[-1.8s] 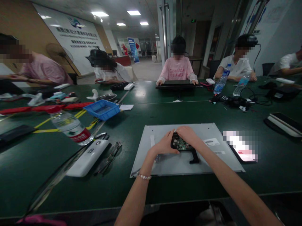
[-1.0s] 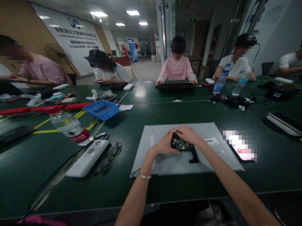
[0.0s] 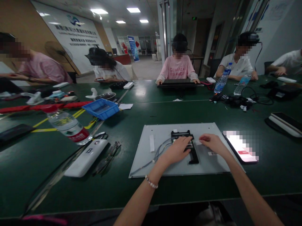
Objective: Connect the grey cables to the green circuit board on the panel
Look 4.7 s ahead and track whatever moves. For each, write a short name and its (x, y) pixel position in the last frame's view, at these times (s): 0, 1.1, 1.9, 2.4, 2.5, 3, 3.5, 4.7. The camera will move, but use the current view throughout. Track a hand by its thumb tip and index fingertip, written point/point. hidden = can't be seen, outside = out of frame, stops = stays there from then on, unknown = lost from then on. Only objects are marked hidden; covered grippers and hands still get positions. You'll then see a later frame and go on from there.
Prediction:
long white tape strip: (152, 143) (152, 143) (153, 145) (161, 154) (161, 157) (161, 156) (162, 156) (156, 142)
left hand: (190, 151)/(195, 139) (190, 153)/(198, 144) (152, 140)/(154, 138) (157, 145)/(159, 145) (158, 146)/(159, 144) (160, 156)/(163, 150) (162, 157)/(161, 146) (155, 152)/(160, 150)
right hand: (201, 142)/(199, 141) (197, 144)/(196, 144) (199, 143)/(196, 142) (178, 156)/(173, 146) (169, 166)/(164, 153) (162, 185)/(160, 162) (162, 192)/(163, 166) (202, 140)/(202, 141)

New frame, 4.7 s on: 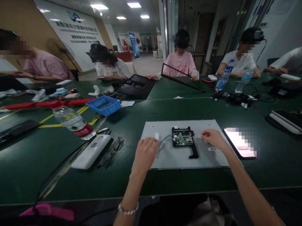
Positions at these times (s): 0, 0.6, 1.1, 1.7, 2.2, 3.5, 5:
small white tape piece: (176, 127) (176, 127) (176, 126) (189, 123) (189, 124) hidden hidden
left hand: (156, 146)/(160, 145) (173, 138)/(171, 128) (180, 136)/(173, 123) (181, 136)/(173, 123) (180, 141)/(173, 123) stops
right hand: (201, 136)/(201, 137) (187, 128)/(184, 125) (178, 128)/(176, 129) (193, 124)/(190, 124) (191, 124)/(189, 125) (177, 129)/(176, 130) (183, 125)/(180, 126)

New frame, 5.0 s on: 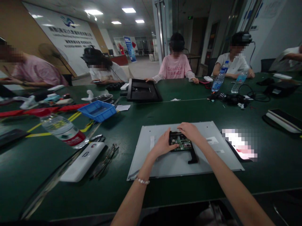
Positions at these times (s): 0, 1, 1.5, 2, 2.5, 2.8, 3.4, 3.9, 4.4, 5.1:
right hand: (181, 129)/(178, 130) (202, 140)/(200, 138) (206, 136)/(204, 136) (198, 133)/(197, 132) (193, 129)/(190, 128) (178, 130)/(178, 131) (176, 133)/(175, 134) (174, 132)/(173, 133) (175, 133)/(174, 133) (196, 127)/(193, 127)

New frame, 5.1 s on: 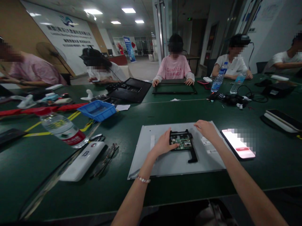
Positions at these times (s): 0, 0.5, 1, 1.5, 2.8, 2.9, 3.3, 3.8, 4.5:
small white tape piece: (195, 125) (196, 128) (196, 128) (196, 128) hidden hidden hidden hidden (174, 130)
right hand: (196, 126)/(193, 126) (205, 135)/(202, 132) (207, 136)/(205, 136) (200, 133)/(197, 130) (175, 131)/(176, 133) (175, 131)/(176, 133) (175, 132)/(174, 133) (175, 133)/(174, 133) (191, 131)/(187, 129)

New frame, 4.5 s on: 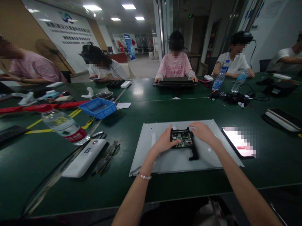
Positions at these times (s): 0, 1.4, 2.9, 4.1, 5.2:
small white tape piece: hidden (201, 136) (197, 138) stops
left hand: (179, 141)/(172, 125) (191, 144)/(194, 140) (193, 145)/(194, 135) (192, 147)/(196, 140) (153, 135)/(155, 132)
right hand: (192, 129)/(188, 127) (201, 135)/(199, 134) (199, 137)/(199, 136) (197, 140)/(195, 139) (201, 137)/(197, 136)

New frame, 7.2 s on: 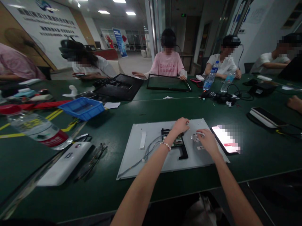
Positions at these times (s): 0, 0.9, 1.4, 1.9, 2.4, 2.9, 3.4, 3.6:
left hand: (188, 127)/(189, 123) (163, 135)/(165, 129) (164, 135)/(165, 131) (164, 135)/(167, 132) stops
right hand: (199, 135)/(196, 132) (194, 134)/(192, 128) (190, 130)/(189, 131) (197, 138)/(193, 133) (197, 140)/(194, 137) (198, 140)/(196, 137) (199, 141)/(200, 142) (201, 143)/(199, 139)

